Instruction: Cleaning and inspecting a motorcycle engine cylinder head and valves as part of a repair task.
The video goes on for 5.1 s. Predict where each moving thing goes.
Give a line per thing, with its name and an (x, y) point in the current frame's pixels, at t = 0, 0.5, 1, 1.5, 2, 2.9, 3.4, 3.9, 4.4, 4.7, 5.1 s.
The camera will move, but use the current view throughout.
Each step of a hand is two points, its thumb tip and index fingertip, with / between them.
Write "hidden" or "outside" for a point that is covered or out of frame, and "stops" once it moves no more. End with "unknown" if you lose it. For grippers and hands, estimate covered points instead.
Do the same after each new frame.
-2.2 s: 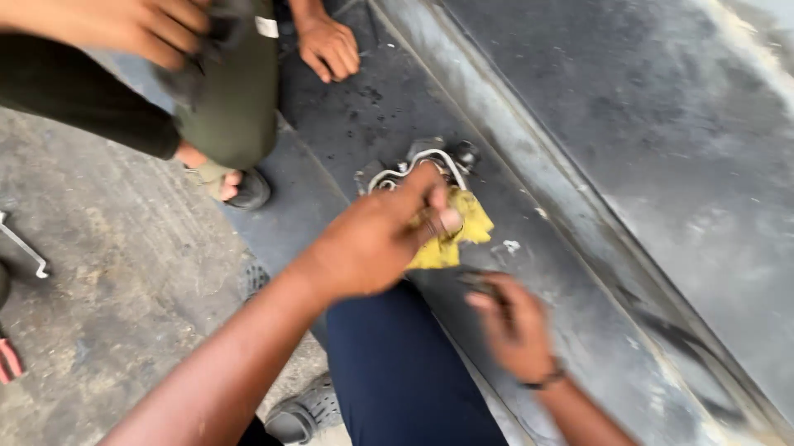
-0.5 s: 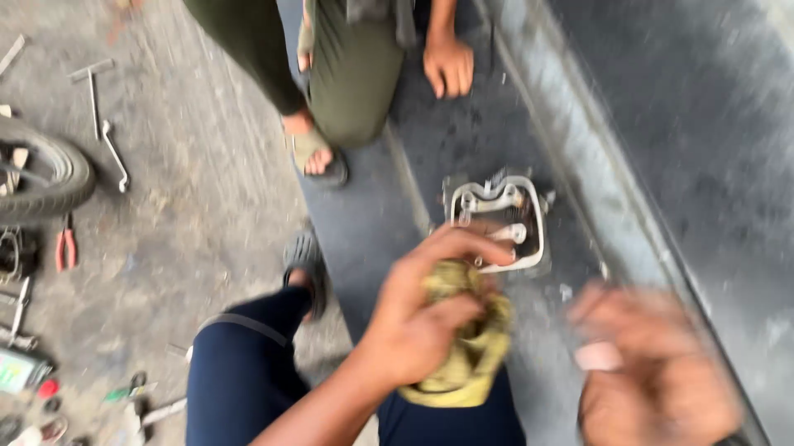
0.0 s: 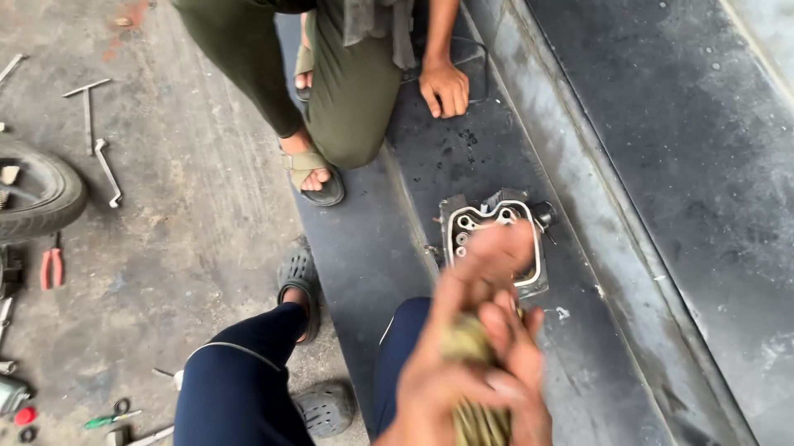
yellow cloth rag: (474, 384) (573, 404) (429, 366) (523, 407) (524, 357) (503, 387) (500, 363) (496, 357) (492, 351) stops
motorcycle cylinder head: (494, 244) (494, 244) (488, 271) (486, 290) (485, 294) (487, 290) (475, 282) (480, 284) (484, 286) stops
coiled valve spring: hidden hidden hidden hidden (489, 324) (498, 330) (478, 313) stops
left hand: (479, 414)/(476, 276) (477, 302)/(466, 254) (434, 231)/(431, 241) (423, 265)/(465, 283) (438, 300)/(465, 300) (462, 320)/(465, 316) (451, 314)/(482, 314) (455, 319)/(486, 323) (458, 322)/(487, 326) stops

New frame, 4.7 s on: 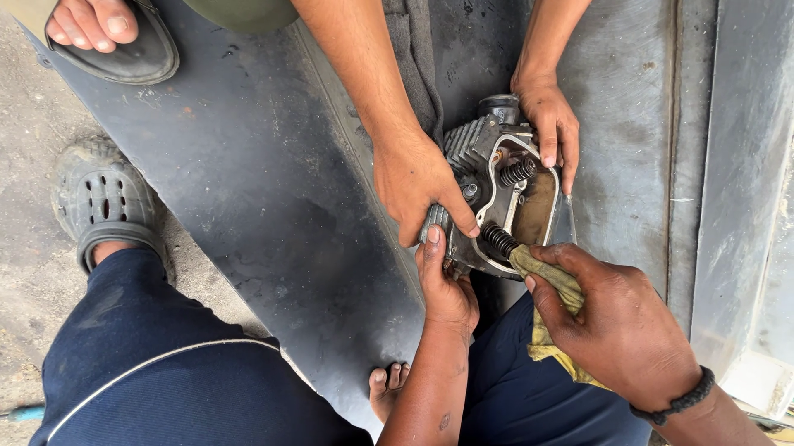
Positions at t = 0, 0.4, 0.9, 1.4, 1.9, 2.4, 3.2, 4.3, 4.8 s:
yellow cloth rag: (553, 306) (552, 302) (550, 306) (548, 318) (560, 307) (593, 329) (589, 314) (594, 318) (646, 366)
motorcycle cylinder head: (499, 192) (499, 191) (501, 192) (514, 201) (523, 194) (532, 193) (540, 195) (542, 186) (541, 201)
coiled valve spring: (499, 238) (499, 234) (504, 238) (511, 259) (524, 256) (539, 255) (551, 259) (571, 263) (534, 247)
left hand: (429, 231)/(445, 217) (431, 232)/(442, 220) (443, 231)/(443, 216) (454, 236)/(447, 222) (465, 240)/(466, 219) (469, 242)/(458, 218) (475, 238)/(479, 219) (464, 222)/(473, 207) (469, 226)/(479, 210)
right hand: (524, 281)/(533, 253) (522, 277)/(532, 247) (529, 279)/(532, 252) (533, 295)/(540, 271) (548, 285)/(552, 264) (571, 292)/(579, 268) (579, 301)/(584, 279) (580, 299)/(588, 277) (626, 322)/(637, 298)

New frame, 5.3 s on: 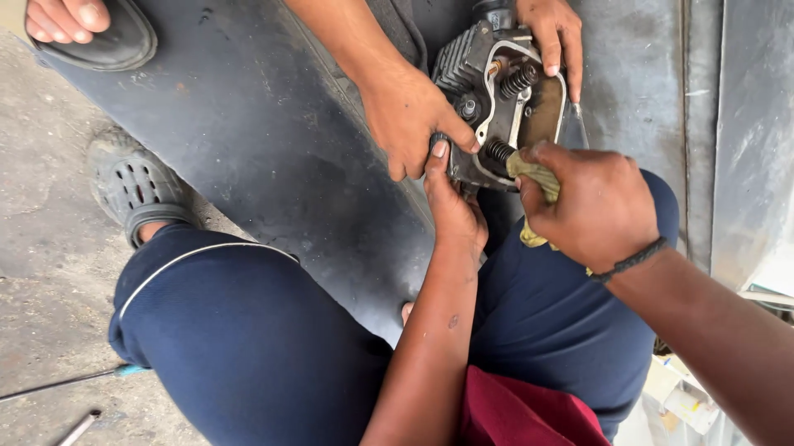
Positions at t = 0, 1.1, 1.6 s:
yellow cloth rag: (536, 188) (623, 143) (653, 113)
motorcycle cylinder head: (496, 105) (458, 111) (477, 107)
coiled valve spring: (499, 151) (713, 139) hidden
left hand: (436, 146)/(449, 134) (373, 136)/(411, 156) (388, 134)/(432, 152)
right hand: (523, 182)/(526, 160) (664, 130)/(676, 122) (725, 106)/(712, 102)

